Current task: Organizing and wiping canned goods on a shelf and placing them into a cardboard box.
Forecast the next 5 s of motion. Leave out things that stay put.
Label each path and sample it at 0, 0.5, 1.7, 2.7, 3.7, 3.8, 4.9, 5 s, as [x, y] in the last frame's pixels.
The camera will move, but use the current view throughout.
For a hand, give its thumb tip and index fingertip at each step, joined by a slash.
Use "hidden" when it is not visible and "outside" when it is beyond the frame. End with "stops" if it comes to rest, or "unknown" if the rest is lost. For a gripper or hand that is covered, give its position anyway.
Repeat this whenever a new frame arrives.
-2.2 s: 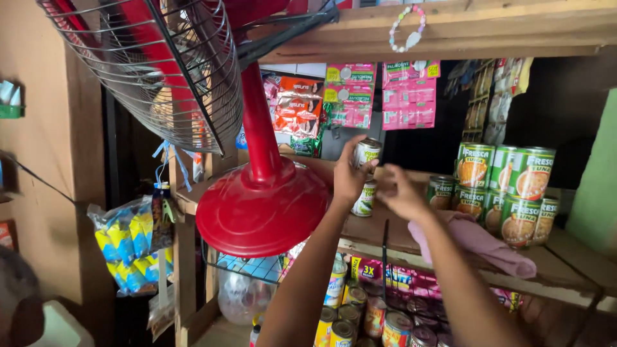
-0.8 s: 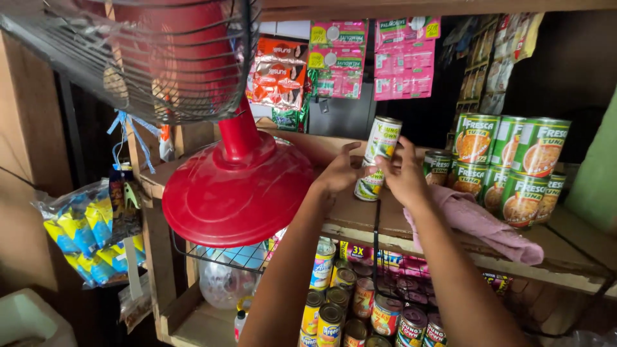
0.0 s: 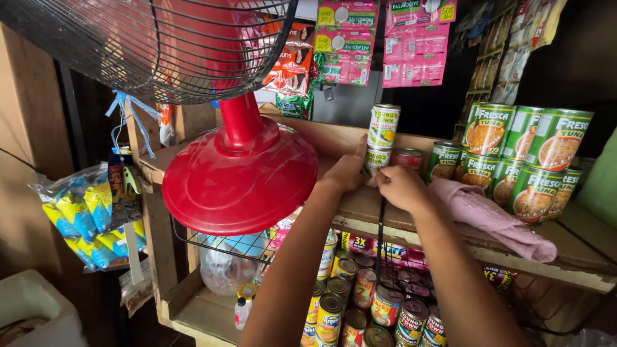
white and green Young's Town can: [384, 126] [386, 121] [396, 104] stops
white and green Young's Town can: [377, 164] [382, 156] [387, 147] stops
white and green Young's Town can: hidden hidden hidden outside outside outside [443, 236] [439, 276]
pink cloth: [490, 221] [490, 221] [490, 221] hidden hidden hidden [483, 199] [529, 249]
left hand: [366, 175]/[360, 133] [372, 157]/[366, 142] outside outside outside outside [433, 205]/[457, 213] [430, 249]/[445, 252]
right hand: [374, 175]/[371, 179] [370, 189]/[369, 188] outside outside outside outside [484, 199]/[497, 187] [534, 272]/[555, 248]

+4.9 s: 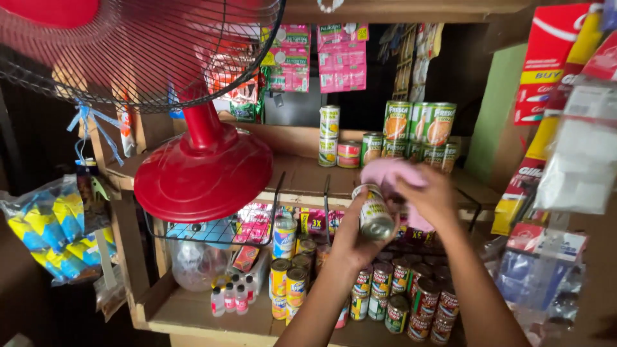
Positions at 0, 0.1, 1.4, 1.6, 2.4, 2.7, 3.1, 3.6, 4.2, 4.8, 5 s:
white and green Young's Town can: [373, 212] [372, 239] outside outside outside outside outside outside outside outside outside
pink cloth: [397, 183] [420, 209] outside outside outside outside outside outside outside outside outside
left hand: [362, 190]/[378, 193] [363, 219]/[373, 221] outside outside outside outside outside outside outside outside outside
right hand: [397, 183]/[405, 173] [423, 222]/[433, 205] outside outside outside outside outside outside outside outside outside

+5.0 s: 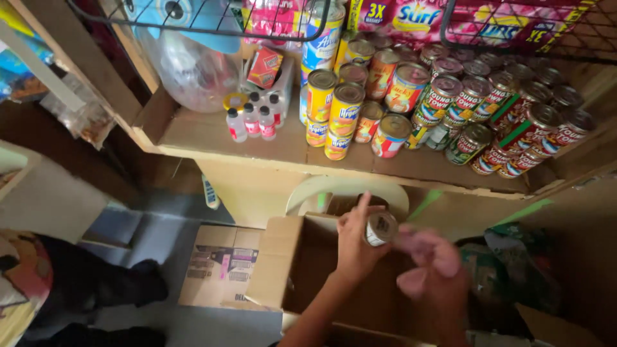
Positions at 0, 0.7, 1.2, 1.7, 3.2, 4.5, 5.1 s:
white and green Young's Town can: [380, 228] [372, 243] [360, 252] [351, 255] [374, 208] outside outside
pink cloth: [426, 257] [393, 248] [409, 252] [366, 266] [379, 237] hidden hidden
left hand: [391, 242]/[367, 194] [391, 258]/[357, 197] [360, 237]/[355, 231] [350, 244]/[365, 241] [365, 215]/[353, 198] outside outside
right hand: [407, 273]/[419, 239] [395, 274]/[401, 240] [385, 268]/[383, 237] [367, 268]/[367, 244] [396, 219]/[396, 191] outside outside

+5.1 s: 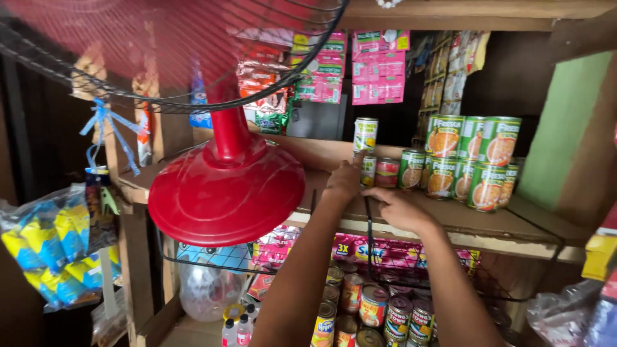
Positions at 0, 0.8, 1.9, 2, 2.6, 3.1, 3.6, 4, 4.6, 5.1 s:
left hand: [357, 181]/[363, 149] outside outside outside outside outside outside outside outside outside
right hand: [384, 209]/[364, 194] outside outside outside outside outside outside outside outside outside

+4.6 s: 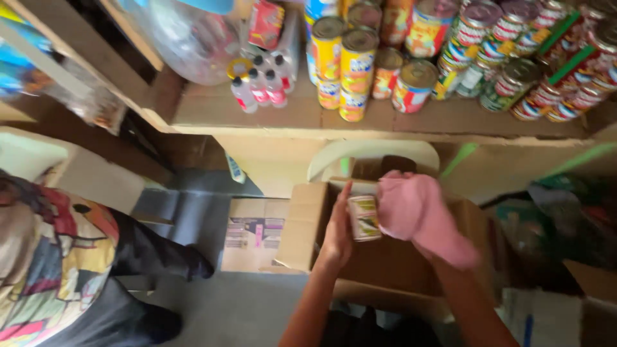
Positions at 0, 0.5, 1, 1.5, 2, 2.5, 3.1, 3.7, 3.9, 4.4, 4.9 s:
white and green Young's Town can: [364, 217] [381, 231] [383, 244] [383, 231] [374, 220] [382, 222] [376, 207] [382, 216] [383, 219] [379, 213] [369, 202]
pink cloth: [420, 214] [404, 222] [401, 223] [408, 227] [415, 241] [398, 244] [386, 236] [382, 227] [408, 191] [408, 193] [392, 205]
left hand: [344, 196]/[357, 183] [377, 212]/[383, 191] [377, 215]/[393, 209] [374, 218]/[392, 218] [375, 209]/[384, 209] [378, 215]/[394, 211] [370, 209]/[385, 206] [363, 205]/[381, 192] [391, 217]/[385, 187] [368, 192]/[385, 182] [353, 187]/[380, 187]
right hand: [377, 203]/[385, 191] [406, 207]/[409, 197] [387, 219]/[393, 205] [403, 222]/[410, 201] [414, 245]/[413, 236] [395, 246]/[389, 227] [380, 250]/[392, 213] [386, 207]/[401, 182] [391, 188]/[396, 179] [401, 193]/[412, 165] [391, 209]/[394, 192]

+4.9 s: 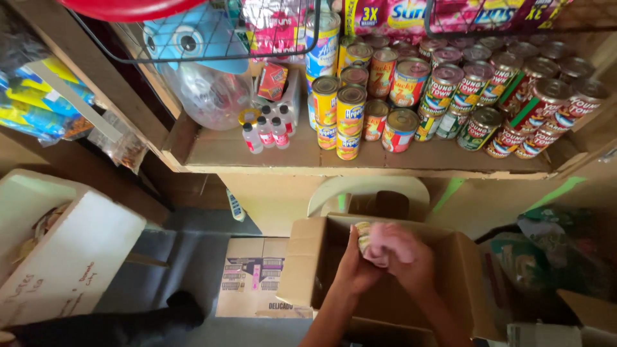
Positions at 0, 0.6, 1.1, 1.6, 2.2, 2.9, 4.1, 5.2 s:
white and green Young's Town can: [367, 241] [466, 71] outside outside outside hidden hidden hidden
pink cloth: [389, 243] [503, 127] outside outside outside hidden hidden hidden
white cardboard box with blue stripe: [569, 330] hidden hidden hidden hidden hidden outside outside
left hand: [352, 226]/[377, 226] [486, 88]/[457, 3] outside outside outside [348, 264]/[332, 234] outside/[526, 332] [511, 334]/[524, 302]
right hand: [388, 247]/[390, 230] [508, 124]/[572, 70] outside outside outside [446, 245]/[456, 219] outside outside

